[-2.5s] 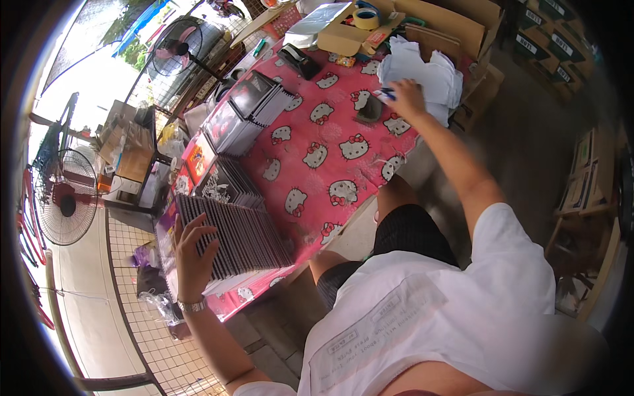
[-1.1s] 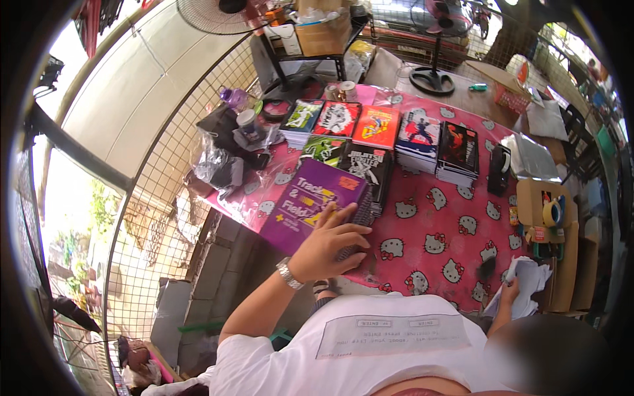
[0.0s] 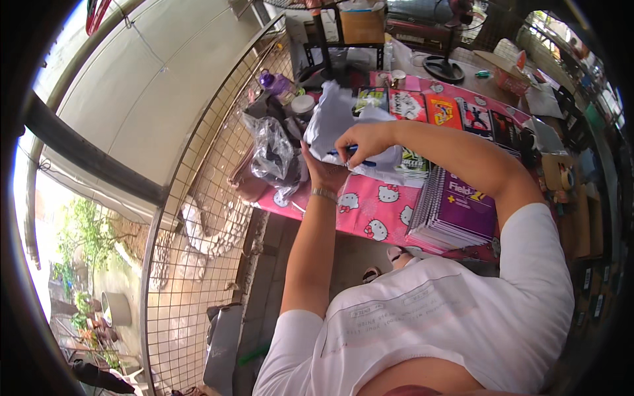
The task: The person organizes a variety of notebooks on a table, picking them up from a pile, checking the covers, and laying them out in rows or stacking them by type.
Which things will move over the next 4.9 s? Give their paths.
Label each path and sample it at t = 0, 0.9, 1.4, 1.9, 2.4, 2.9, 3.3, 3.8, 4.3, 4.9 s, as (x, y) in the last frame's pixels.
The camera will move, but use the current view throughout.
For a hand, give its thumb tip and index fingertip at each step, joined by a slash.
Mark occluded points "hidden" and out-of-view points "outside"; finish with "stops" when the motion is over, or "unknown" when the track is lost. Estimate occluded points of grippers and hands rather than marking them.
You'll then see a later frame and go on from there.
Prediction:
bundle of white paper sheets: (347, 134) (346, 180) (324, 130) (280, 64) (310, 109) (320, 115) stops
blue-handled pliers: (353, 151) (362, 183) (364, 192) (362, 167) (358, 127) (362, 153) (364, 170) (366, 188) (367, 192) hidden
jar with white lid: (304, 108) (304, 108) (304, 108) (306, 101) (347, 63) (295, 116) (306, 106) (307, 112) stops
left hand: (300, 143)/(334, 128) (318, 179)/(326, 191) (316, 134)/(305, 118) (261, 75)/(247, 67) (289, 111)/(278, 103) (276, 104)/(276, 106) (274, 108)/(283, 96) (354, 206)/(362, 195) (363, 217)/(365, 214) (354, 200)/(348, 195)
right hand: (354, 168)/(348, 161) (346, 144)/(353, 140) (357, 196)/(361, 179) (295, 120)/(303, 95) (336, 73)/(348, 50) (290, 129)/(293, 108) (308, 126)/(313, 108) (364, 226)/(367, 217) (397, 294)/(399, 289) (408, 328)/(419, 328)

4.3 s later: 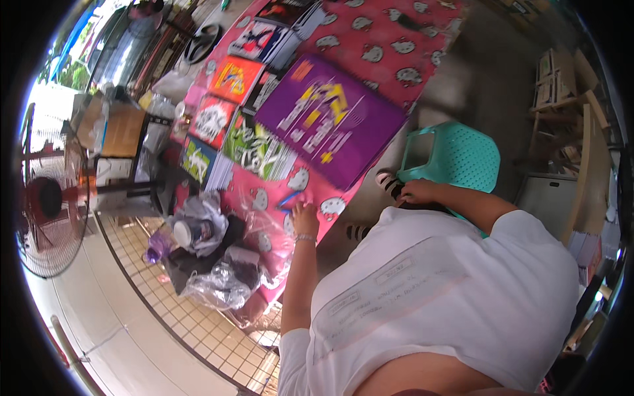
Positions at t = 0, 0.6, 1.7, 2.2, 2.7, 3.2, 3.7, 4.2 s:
blue-handled pliers: (288, 202) hidden hidden (185, 18) outside outside outside outside
teal plastic stool: (456, 158) (459, 157) (486, 104) (489, 101) (493, 63) (480, 21) stops
left hand: (314, 210)/(312, 206) (294, 210)/(287, 212) (198, 220)/(194, 224) (154, 34)/(146, 43) outside outside outside (396, 18)/(387, 20)
right hand: (409, 203)/(405, 198) (448, 193)/(452, 180) (486, 153)/(489, 157) (500, 120)/(494, 133) (492, 74)/(497, 76) outside outside outside

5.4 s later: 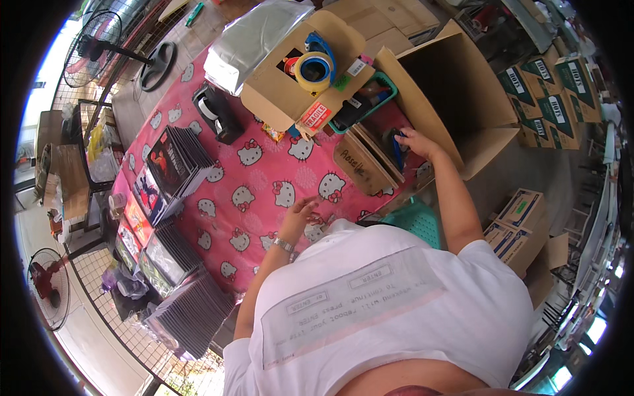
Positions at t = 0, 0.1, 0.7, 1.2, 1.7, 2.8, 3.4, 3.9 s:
blue-handled pliers: (398, 148) (396, 145) (401, 135) (446, 145) (375, 171) hidden hidden hidden
brown cardboard holder labeled Roselle: (368, 160) (368, 160) (376, 161) (404, 157) (393, 138) (393, 138) (393, 138) hidden
small dark gray object: (397, 137) (395, 133) (400, 127) (447, 131) (373, 160) hidden hidden hidden
left hand: (313, 204)/(317, 198) (308, 203)/(312, 197) (354, 172)/(364, 153) (407, 156)/(414, 151) (308, 164)/(310, 149) (179, 363)/(177, 353) (162, 325)/(167, 315) (157, 326)/(161, 313)
right hand: (393, 139)/(392, 136) (393, 133)/(393, 133) (393, 136)/(410, 120) (436, 140)/(453, 127) (370, 171)/(383, 148) (216, 292)/(213, 279) (168, 331)/(187, 308) (166, 342)/(175, 312)

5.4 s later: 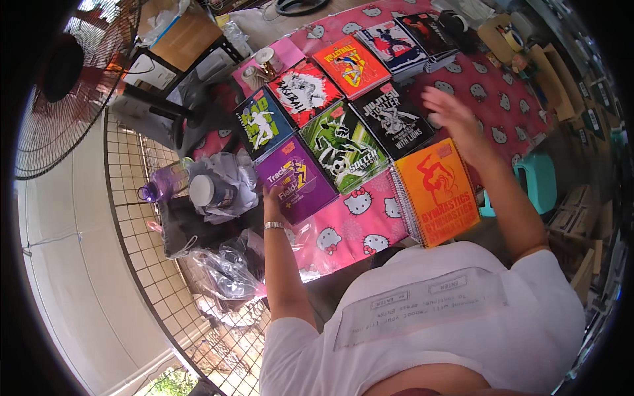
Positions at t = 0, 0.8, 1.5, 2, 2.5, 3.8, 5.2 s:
stack of orange Gymnastics notebooks: (436, 193) (417, 199) (414, 198) (416, 199) (475, 103) (432, 91) (432, 91)
stack of pink tennis notebooks: hidden hidden hidden (481, 170) (481, 170) (409, 200) (473, 74)
left hand: (280, 186)/(275, 177) (398, 205)/(403, 200) (399, 211)/(402, 202) (398, 215)/(400, 207) (467, 125)/(455, 103) (388, 197)/(389, 195) (463, 88)/(452, 75)
right hand: (435, 117)/(429, 93) (436, 202)/(446, 175) (423, 216)/(446, 180) (427, 196)/(434, 170) (496, 102)/(468, 89) (443, 168)/(435, 172) (473, 60)/(458, 71)

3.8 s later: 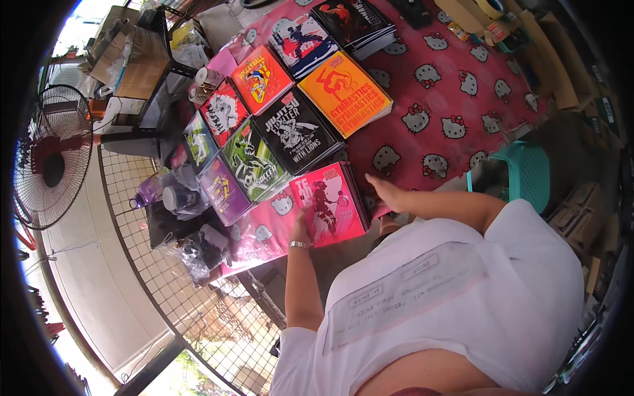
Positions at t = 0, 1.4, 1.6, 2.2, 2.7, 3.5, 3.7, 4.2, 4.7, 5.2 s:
stack of pink tennis notebooks: (330, 205) (404, 56) (397, 60) (394, 72) (398, 65) stops
navy and green badminton notebook: (199, 142) (199, 142) (199, 142) (199, 142) (199, 142) (197, 160) (211, 161) (245, 180) hidden hidden
red and white baseball notebook: (224, 112) (224, 112) (224, 112) (224, 112) (224, 112) (220, 118) (184, 106) (268, 156) (278, 156) (288, 156)
orange volleyball notebook: (262, 79) (262, 79) (262, 79) (262, 79) (262, 79) (262, 79) (262, 79) (258, 77) (262, 169) (269, 185)
blue and white martial arts notebook: (302, 45) (302, 45) (302, 45) (302, 45) (302, 45) (302, 45) (302, 45) (302, 45) (302, 45) (235, 66)
left hand: (304, 204)/(314, 199) (389, 77)/(377, 63) (389, 94)/(373, 81) (336, 145)/(326, 134) (226, 183)/(220, 178) (198, 170)/(188, 169) (213, 186)/(208, 175) (257, 182)/(250, 185) (253, 187)/(248, 188) (271, 196)/(263, 191)
right hand: (365, 173)/(365, 173) (414, 36)/(400, 51) (411, 47)/(404, 55) (403, 45)/(399, 59) (308, 58)/(307, 45) (213, 135)/(210, 123) (204, 114)/(194, 106) (255, 105)/(252, 92) (252, 88)/(263, 76) (269, 81)/(250, 68)

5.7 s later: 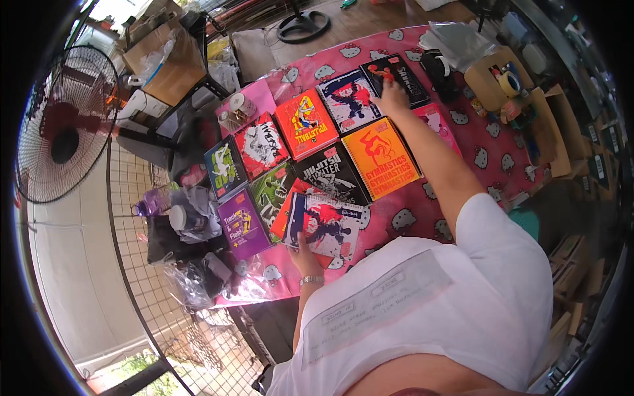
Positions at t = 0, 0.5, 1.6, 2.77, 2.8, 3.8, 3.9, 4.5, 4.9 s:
orange volleyball notebook: (284, 220) (290, 234) hidden hidden hidden hidden hidden hidden hidden
black notebook with red figure: (395, 81) (325, 161) (294, 235) (281, 228) (279, 232) (269, 241) (269, 240) hidden hidden
pink tennis notebook: hidden (425, 142) (337, 239) (325, 218) (320, 221) (301, 221) (299, 221) hidden hidden
orange Gymnastics notebook: hidden hidden (380, 161) (320, 247) (317, 252) (284, 254) (282, 257) (321, 276) hidden
black Jiujitsu notebook: (332, 173) (332, 173) (332, 173) (318, 191) (318, 193) (306, 262) (303, 262) (297, 259) hidden
green soccer notebook: (271, 195) (271, 195) (271, 195) (271, 195) (271, 195) (282, 188) (282, 187) (255, 225) (303, 255)
left hand: (301, 234)/(295, 232) (291, 235)/(299, 229) (285, 250)/(300, 233) (312, 254)/(302, 243) (309, 257)/(300, 246) (301, 269)/(288, 256) (298, 270)/(288, 258) (286, 267)/(282, 258) (293, 266)/(290, 257)
right hand: (375, 99)/(382, 91) (346, 178)/(345, 165) (374, 208)/(358, 197) (348, 206)/(334, 188) (351, 207)/(335, 191) (284, 191)/(275, 163) (282, 182)/(276, 163) (233, 222)/(214, 210) (298, 243)/(305, 207)

